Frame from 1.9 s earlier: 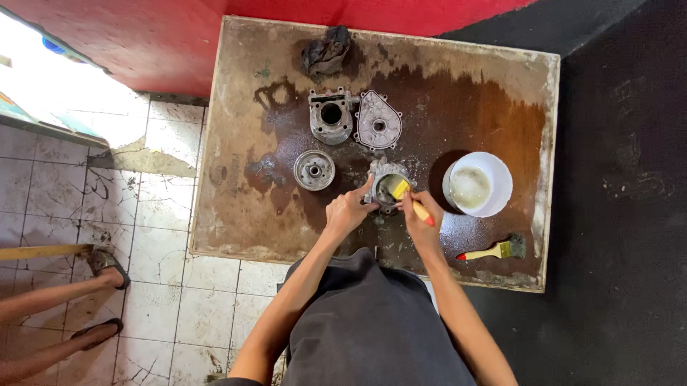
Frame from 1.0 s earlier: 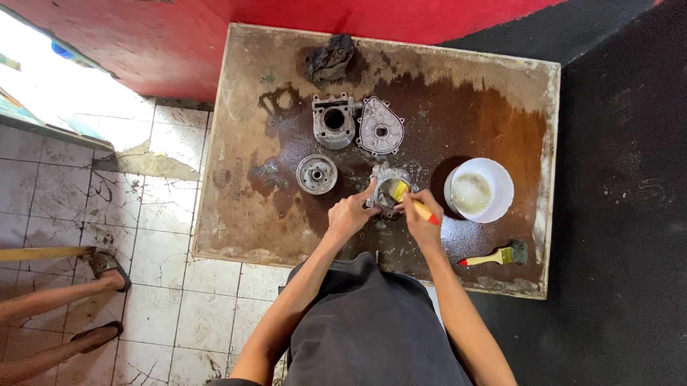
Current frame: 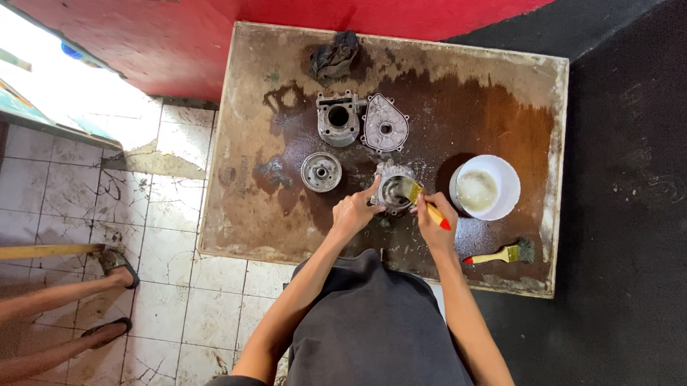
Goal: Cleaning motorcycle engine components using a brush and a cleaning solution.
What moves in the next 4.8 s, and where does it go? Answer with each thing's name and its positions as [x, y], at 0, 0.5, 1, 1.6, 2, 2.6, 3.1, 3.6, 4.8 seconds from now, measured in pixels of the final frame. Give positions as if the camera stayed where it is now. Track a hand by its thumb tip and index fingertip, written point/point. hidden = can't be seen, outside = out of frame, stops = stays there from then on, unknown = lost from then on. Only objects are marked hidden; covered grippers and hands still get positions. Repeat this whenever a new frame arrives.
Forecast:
yellow paintbrush with red tip: [424, 204] [398, 212] [421, 203] [408, 204] [420, 201] [408, 211] [417, 199] [397, 211] [414, 197]
right hand: [419, 198]/[419, 202] [391, 209]/[394, 212] [414, 194]/[418, 202] [398, 203]/[397, 210] [411, 198]/[412, 204] [400, 204]/[404, 211] [409, 192]/[410, 198] [387, 211]/[389, 217] [408, 187]/[411, 195]

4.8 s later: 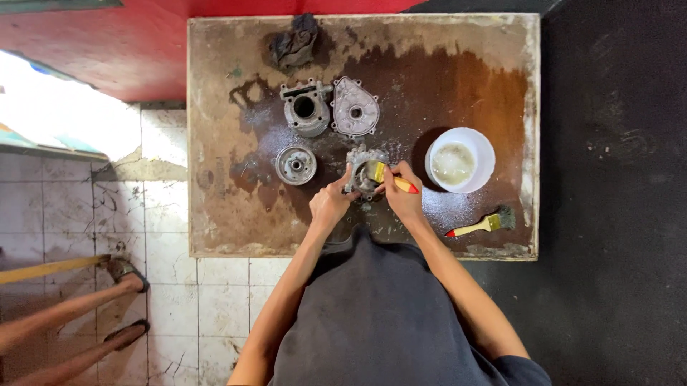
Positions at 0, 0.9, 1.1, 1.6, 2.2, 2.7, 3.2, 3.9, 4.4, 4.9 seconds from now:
yellow paintbrush with red tip: [391, 178] [409, 180] [474, 176] [462, 176] [391, 182] [371, 193] [446, 168] [398, 183] [381, 180] [378, 181]
right hand: [384, 169]/[387, 177] [403, 173]/[406, 179] [477, 164]/[478, 172] [467, 166]/[464, 174] [384, 179]/[383, 181] [363, 192]/[361, 195] [438, 160]/[437, 161] [397, 175]/[399, 180] [370, 178]/[373, 184] [370, 174]/[374, 183]

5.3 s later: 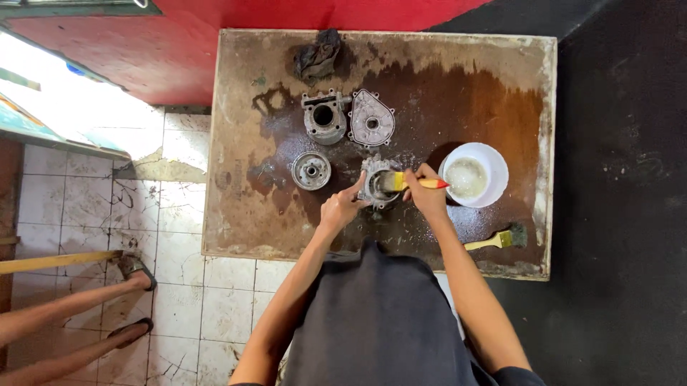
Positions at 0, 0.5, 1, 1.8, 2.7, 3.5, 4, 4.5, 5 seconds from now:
yellow paintbrush with red tip: [411, 181] [400, 206] [432, 197] [406, 212] [410, 220] [396, 187] [401, 181] [415, 212] [402, 188]
finned metal cylinder head: [381, 182] [380, 181] [379, 184] [381, 188] [380, 199] [376, 175] [379, 183] [386, 189] [373, 174]
left hand: [369, 205]/[364, 171] [373, 200]/[358, 170] [376, 206]/[358, 159] [378, 211]/[360, 172] [367, 181]/[360, 183] [352, 156]/[351, 153] [355, 179]/[358, 181] [362, 191]/[363, 198] [351, 183]/[360, 193]
right hand: [400, 176]/[404, 184] [399, 197]/[403, 206] [426, 187]/[425, 197] [400, 211]/[403, 214] [404, 208]/[401, 217] [394, 173]/[394, 185] [398, 164]/[398, 179] [411, 204]/[407, 193] [398, 176]/[397, 181]

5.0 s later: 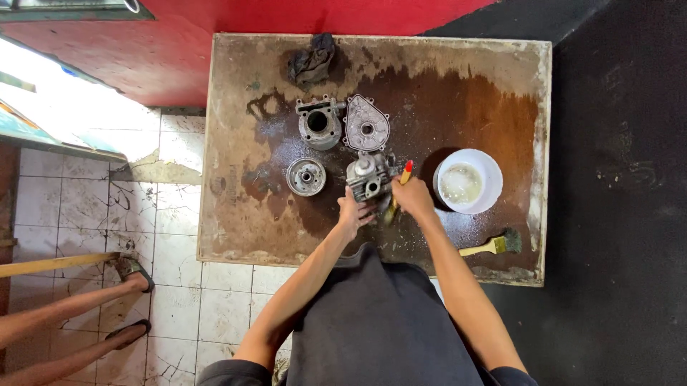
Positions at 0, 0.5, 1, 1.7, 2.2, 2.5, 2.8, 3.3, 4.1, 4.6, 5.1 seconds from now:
yellow paintbrush with red tip: [398, 193] [405, 197] [440, 216] [475, 199] [423, 194] [413, 194] [409, 201] [403, 186] [373, 185] [393, 187] [418, 206]
left hand: [348, 187]/[357, 197] [366, 176]/[355, 177] [384, 190]/[361, 170] [391, 200]/[354, 175] [388, 200]/[354, 173] [390, 199]/[355, 173] [389, 198]/[353, 174] [390, 200]/[355, 175] [383, 201]/[354, 184] [386, 202]/[353, 182] [382, 197]/[366, 167]
right hand: [394, 181]/[394, 185] [400, 187]/[399, 192] [439, 202]/[436, 205] [470, 194]/[476, 193] [429, 192]/[424, 189] [409, 200]/[407, 196] [403, 205]/[400, 196] [398, 189]/[397, 184] [371, 192]/[370, 191] [393, 188]/[390, 187] [416, 202]/[417, 210]

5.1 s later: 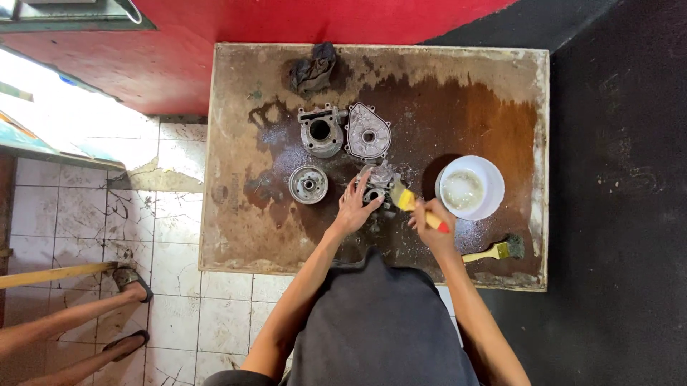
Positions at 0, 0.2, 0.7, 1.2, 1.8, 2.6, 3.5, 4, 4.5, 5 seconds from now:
yellow paintbrush with red tip: [419, 208] [439, 204] [417, 209] [431, 204] [419, 206] [425, 202] [435, 203] [419, 216] [432, 199] [421, 197]
right hand: [417, 205]/[417, 212] [438, 198]/[436, 206] [416, 206]/[413, 214] [430, 198]/[429, 208] [419, 205]/[419, 213] [428, 197]/[426, 204] [431, 198]/[429, 202] [410, 215]/[411, 215] [432, 199]/[430, 205] [425, 188]/[423, 201]

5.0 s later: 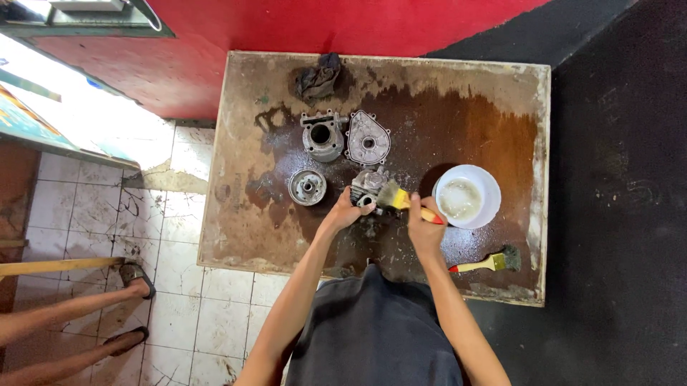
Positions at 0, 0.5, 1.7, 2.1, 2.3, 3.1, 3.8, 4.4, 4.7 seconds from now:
yellow paintbrush with red tip: [411, 205] [405, 209] [424, 204] [422, 206] [410, 212] [401, 208] [397, 207] [394, 200] [382, 206]
right hand: [414, 196]/[413, 209] [401, 211]/[403, 213] [423, 202]/[421, 211] [422, 202]/[420, 212] [405, 209]/[405, 214] [395, 214]/[394, 211] [389, 207]/[387, 205] [387, 201]/[386, 202] [375, 208]/[374, 207]

